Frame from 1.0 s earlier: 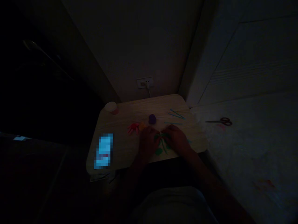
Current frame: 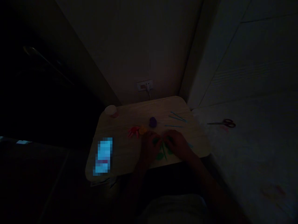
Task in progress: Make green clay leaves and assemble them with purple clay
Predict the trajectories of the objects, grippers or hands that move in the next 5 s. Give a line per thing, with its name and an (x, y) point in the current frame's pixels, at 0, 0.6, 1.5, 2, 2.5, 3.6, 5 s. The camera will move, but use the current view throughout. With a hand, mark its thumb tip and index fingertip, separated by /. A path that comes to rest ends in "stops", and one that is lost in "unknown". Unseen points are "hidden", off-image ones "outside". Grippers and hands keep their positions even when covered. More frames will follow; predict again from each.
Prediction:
left hand: (160, 140)/(160, 139) (160, 138)/(160, 139) (156, 141)/(157, 141) (159, 140)/(156, 138) (159, 140)/(157, 139) (157, 149)/(159, 147) (159, 148)/(161, 146)
right hand: (165, 139)/(163, 139) (165, 138)/(163, 139) (164, 138)/(162, 138) (162, 139)/(160, 140) (163, 139)/(160, 139) (170, 146)/(167, 143) (165, 144)/(164, 143)

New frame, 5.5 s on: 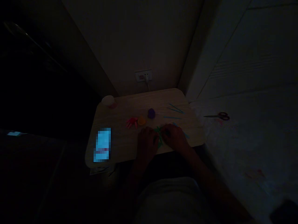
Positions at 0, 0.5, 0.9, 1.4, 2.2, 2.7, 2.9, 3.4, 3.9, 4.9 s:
left hand: (157, 137)/(158, 136) (157, 137)/(159, 137) (157, 137)/(157, 136) (157, 137)/(157, 136) (157, 138)/(160, 137) (159, 144)/(159, 143) (158, 143)/(159, 143) (159, 140)/(160, 140) (155, 145)/(161, 141) (151, 139)/(153, 138)
right hand: (163, 133)/(161, 132) (164, 134)/(160, 132) (162, 134)/(160, 132) (161, 134)/(162, 132) (167, 132)/(165, 131) (171, 141)/(167, 140) (171, 141)/(168, 142) (166, 138)/(165, 140) (164, 138)/(163, 138) (166, 143)/(167, 146)

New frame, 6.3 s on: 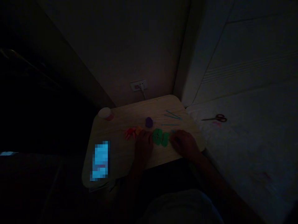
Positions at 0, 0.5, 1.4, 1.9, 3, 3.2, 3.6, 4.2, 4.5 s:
green clay sprig with leaves: (161, 138) (160, 138) (151, 138) stops
purple clay lump: (149, 123) (149, 123) (149, 123) hidden (146, 132) (146, 138) (145, 140) (144, 141) (140, 141)
yellow clay lump: (138, 131) (138, 131) (138, 131) (139, 132) (136, 122) stops
left hand: (150, 136)/(154, 135) (150, 139)/(154, 135) (148, 141)/(154, 138) (140, 134)/(136, 128) (140, 132)/(144, 129) (142, 136)/(147, 138) (145, 139)/(146, 141) (142, 137)/(139, 145) (138, 135)/(138, 140)
right hand: (172, 139)/(172, 141) (172, 140)/(173, 142) (158, 128)/(155, 123) (147, 121)/(145, 119) (145, 130)/(147, 130) (142, 136)/(149, 137) (141, 139)/(151, 140) (149, 133)/(156, 134) (153, 132)/(158, 131)

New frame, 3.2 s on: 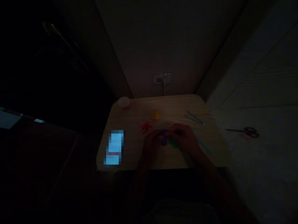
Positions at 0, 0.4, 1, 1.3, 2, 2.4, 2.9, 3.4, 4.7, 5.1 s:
purple clay lump: (164, 136) (162, 137) (161, 138) (157, 137) (160, 134) (162, 137) (158, 139) (159, 139) hidden (121, 98)
left hand: (163, 133)/(166, 135) (165, 137)/(164, 139) (161, 134)/(156, 141) (158, 131)/(155, 136) (161, 133)/(159, 130) (166, 142)/(165, 132) (161, 136)/(161, 136) (163, 140)/(162, 135) (125, 102)/(124, 101) (119, 96)/(120, 96)
right hand: (163, 133)/(169, 136) (162, 136)/(170, 139) (171, 131)/(177, 133) (176, 131)/(180, 131) (167, 136)/(166, 131) (166, 138)/(165, 133) (167, 135)/(166, 139) (164, 138)/(167, 140) (173, 139)/(169, 143) (173, 138)/(169, 143)

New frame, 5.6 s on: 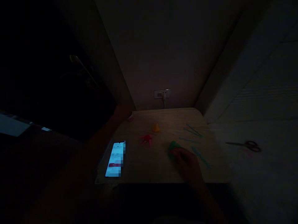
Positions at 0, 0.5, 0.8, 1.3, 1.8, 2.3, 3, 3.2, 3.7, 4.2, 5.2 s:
purple clay lump: (133, 116) (141, 122) (147, 127) (171, 156) (169, 153) (170, 156) (164, 157) (167, 159) (167, 164) (161, 162) (168, 165)
right hand: (173, 151)/(170, 155) (174, 152)/(171, 155) (173, 151)/(171, 151) (175, 151)/(174, 149) (169, 156)/(170, 160) (170, 157)/(175, 152) (168, 160)/(167, 154) (166, 161)/(164, 159) (166, 164)/(171, 169) (164, 168)/(163, 162) (162, 168)/(167, 172)

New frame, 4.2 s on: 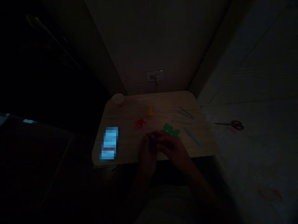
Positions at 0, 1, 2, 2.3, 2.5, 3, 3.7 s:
purple clay lump: (153, 142) (159, 145) (154, 147) (155, 148) (154, 146) (159, 142) (160, 143)
left hand: (147, 135)/(155, 138) (158, 144)/(155, 148) (157, 146)/(151, 143) (153, 145)/(146, 147) (155, 144)/(146, 146) (157, 142)/(153, 140) (158, 144)/(159, 146)
right hand: (155, 147)/(155, 142) (153, 148)/(159, 151) (158, 157)/(157, 146) (155, 160)/(157, 149) (154, 151)/(158, 150) (160, 143)/(159, 142) (157, 146)/(168, 149)

